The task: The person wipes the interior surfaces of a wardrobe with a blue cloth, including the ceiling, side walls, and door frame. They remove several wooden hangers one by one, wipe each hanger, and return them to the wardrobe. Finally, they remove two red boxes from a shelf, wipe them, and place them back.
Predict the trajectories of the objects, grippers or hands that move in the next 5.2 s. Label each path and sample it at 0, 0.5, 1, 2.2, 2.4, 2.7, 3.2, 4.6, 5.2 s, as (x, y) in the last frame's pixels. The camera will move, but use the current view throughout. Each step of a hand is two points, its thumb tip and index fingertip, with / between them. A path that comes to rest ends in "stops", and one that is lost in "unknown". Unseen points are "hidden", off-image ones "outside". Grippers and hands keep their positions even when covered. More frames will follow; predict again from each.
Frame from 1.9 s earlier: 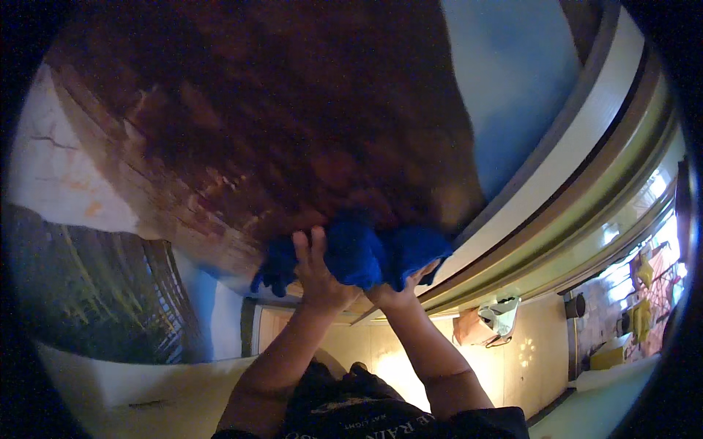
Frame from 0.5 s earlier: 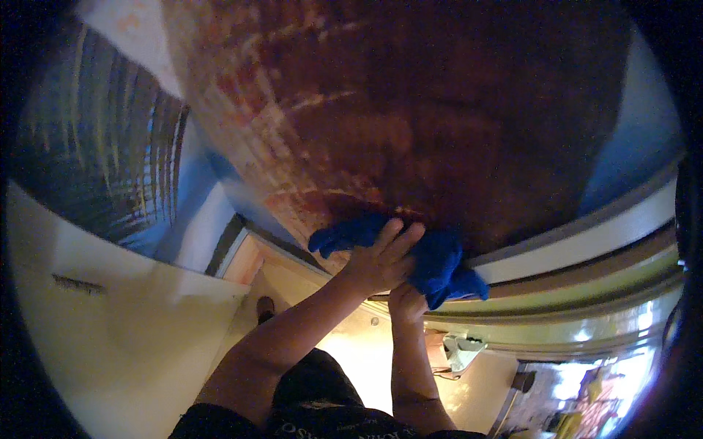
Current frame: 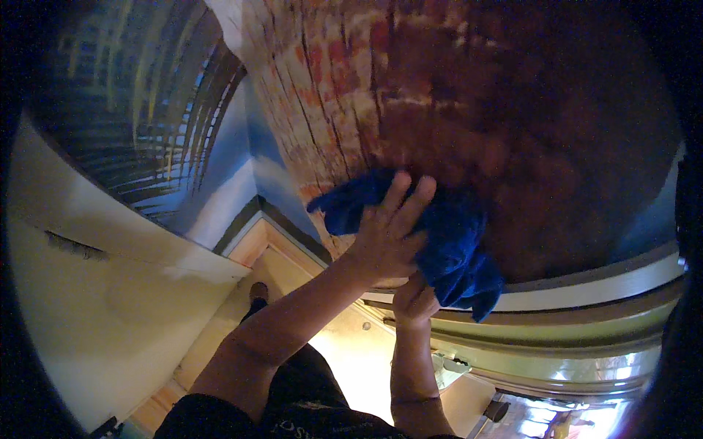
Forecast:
blue cloth: (439, 236) (362, 232) (313, 194) (328, 224) (315, 238) (315, 251) (328, 266) (327, 271) (364, 290)
left hand: (430, 246)/(421, 235) (364, 232)/(359, 197) (323, 194)/(307, 161) (333, 236)/(327, 216) (330, 235)/(322, 217) (333, 257)/(329, 241) (338, 261)/(335, 250) (337, 268)/(337, 262) (366, 290)/(372, 288)
right hand: (421, 273)/(445, 249) (355, 252)/(361, 237) (308, 218)/(321, 209) (322, 251)/(333, 239) (323, 260)/(329, 249) (327, 273)/(336, 266) (329, 283)/(337, 273) (328, 285)/(334, 274) (354, 309)/(367, 298)

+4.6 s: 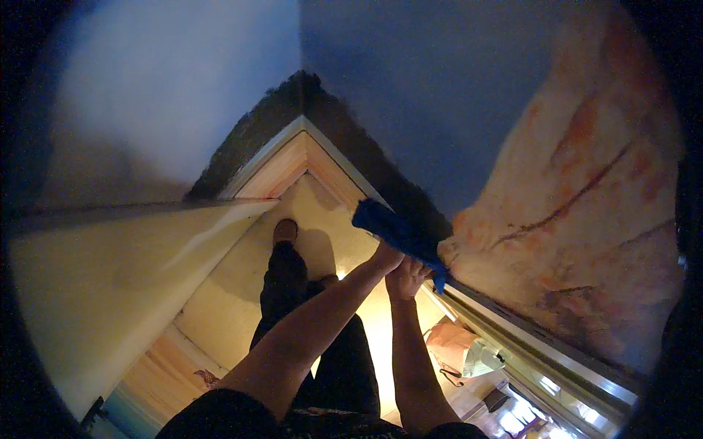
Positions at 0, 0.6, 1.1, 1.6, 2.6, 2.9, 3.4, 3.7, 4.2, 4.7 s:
blue cloth: (399, 234) (448, 275) (506, 321) (568, 395) hidden hidden hidden hidden (609, 406) hidden
left hand: (416, 234)/(416, 223) (445, 269)/(452, 267) (511, 316)/(515, 313) (555, 419)/(572, 384) unknown
right hand: (393, 253)/(408, 240) (434, 308)/(461, 299) (479, 360)/(534, 345) (533, 426)/(566, 396) unknown

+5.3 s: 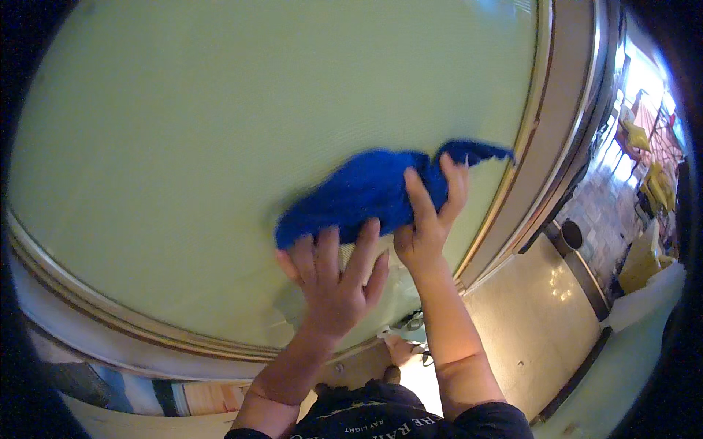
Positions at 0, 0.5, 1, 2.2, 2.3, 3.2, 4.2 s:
blue cloth: (371, 194) (441, 153) (438, 251) (408, 276) (398, 293) (334, 324) (283, 333)
left hand: (382, 260)/(374, 228) (434, 238)/(436, 198) (419, 294)/(428, 269) (396, 307)/(399, 290) (383, 318)/(387, 304) (323, 352)/(313, 339) (275, 350)/(265, 335)
right hand: (412, 207)/(404, 177) (474, 175)/(476, 133) (449, 246)/(458, 231) (410, 263)/(433, 252) (396, 281)/(415, 272) (336, 325)/(337, 316) (279, 336)/(266, 330)

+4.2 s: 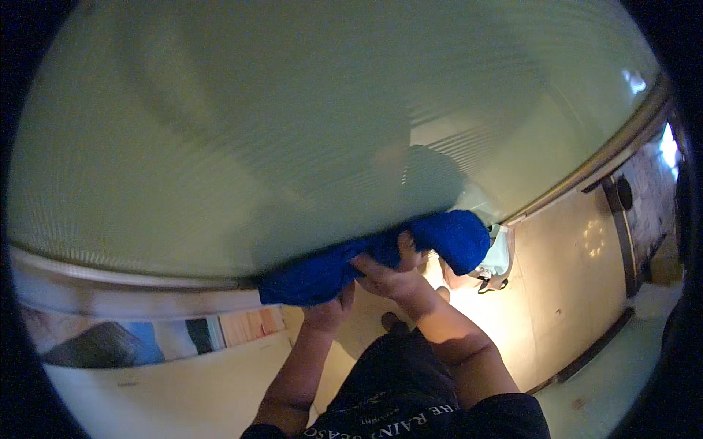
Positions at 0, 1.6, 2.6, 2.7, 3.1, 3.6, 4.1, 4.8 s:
blue cloth: (368, 256) (430, 246) (497, 210) (504, 205) (508, 215) (527, 198) (520, 208) (484, 221)
left hand: (354, 279)/(340, 259) (402, 286)/(404, 264) (474, 261)/(477, 232) (481, 256)/(484, 227) (480, 258)/(486, 234) (507, 236)/(513, 215) (498, 238)/(508, 221) (455, 252)/(468, 234)
right hand: (363, 261)/(349, 254) (426, 242)/(436, 234) (507, 210)/(521, 192) (515, 204)/(528, 185) (512, 211)/(528, 200) (528, 188)/(548, 179) (519, 209)/(529, 199) (486, 220)/(504, 208)

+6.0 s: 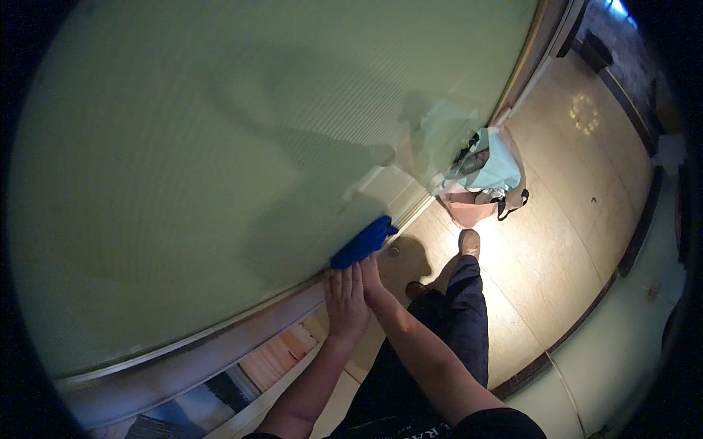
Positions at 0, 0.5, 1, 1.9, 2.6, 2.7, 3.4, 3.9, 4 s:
blue cloth: (364, 243) (312, 283) (209, 370) (355, 178) hidden hidden (41, 220) (104, 214) (134, 230)
left hand: (360, 289)/(352, 263) (314, 349)/(275, 332) (258, 321)/(254, 291) (409, 217)/(378, 173) unknown
right hand: (348, 253)/(348, 236) (313, 303)/(311, 282) (188, 371)/(167, 347) (259, 207)/(233, 172) unknown

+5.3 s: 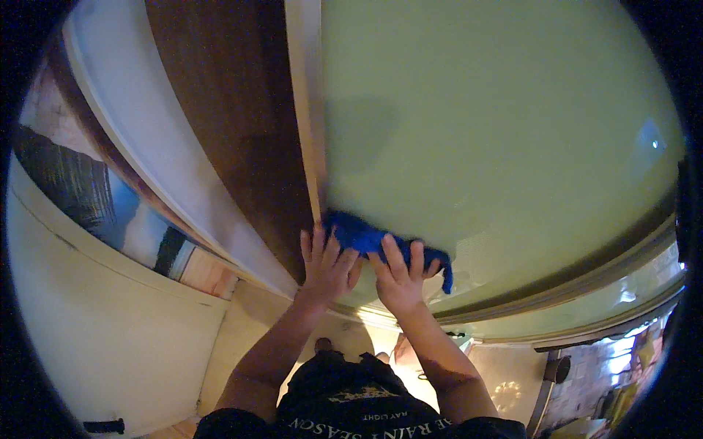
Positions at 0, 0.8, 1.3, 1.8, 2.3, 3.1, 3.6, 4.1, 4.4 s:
blue cloth: (379, 244) (372, 277) (425, 267) (481, 261) (431, 299) (416, 290) (389, 297) (367, 271) (362, 287)
left hand: (357, 256)/(355, 248) (343, 288)/(342, 281) (389, 278)/(402, 265) (432, 287)/(450, 270) (395, 306)/(409, 300) (380, 299)/(388, 288) (363, 304)/(364, 291) (353, 278)/(340, 256) (348, 295)/(341, 281)
right hand: (387, 264)/(371, 252) (375, 286)/(370, 276) (419, 267)/(430, 273) (486, 268)/(492, 262) (433, 297)/(450, 296) (412, 289)/(437, 290) (381, 304)/(384, 302) (368, 282)/(363, 278) (363, 296)/(361, 294)

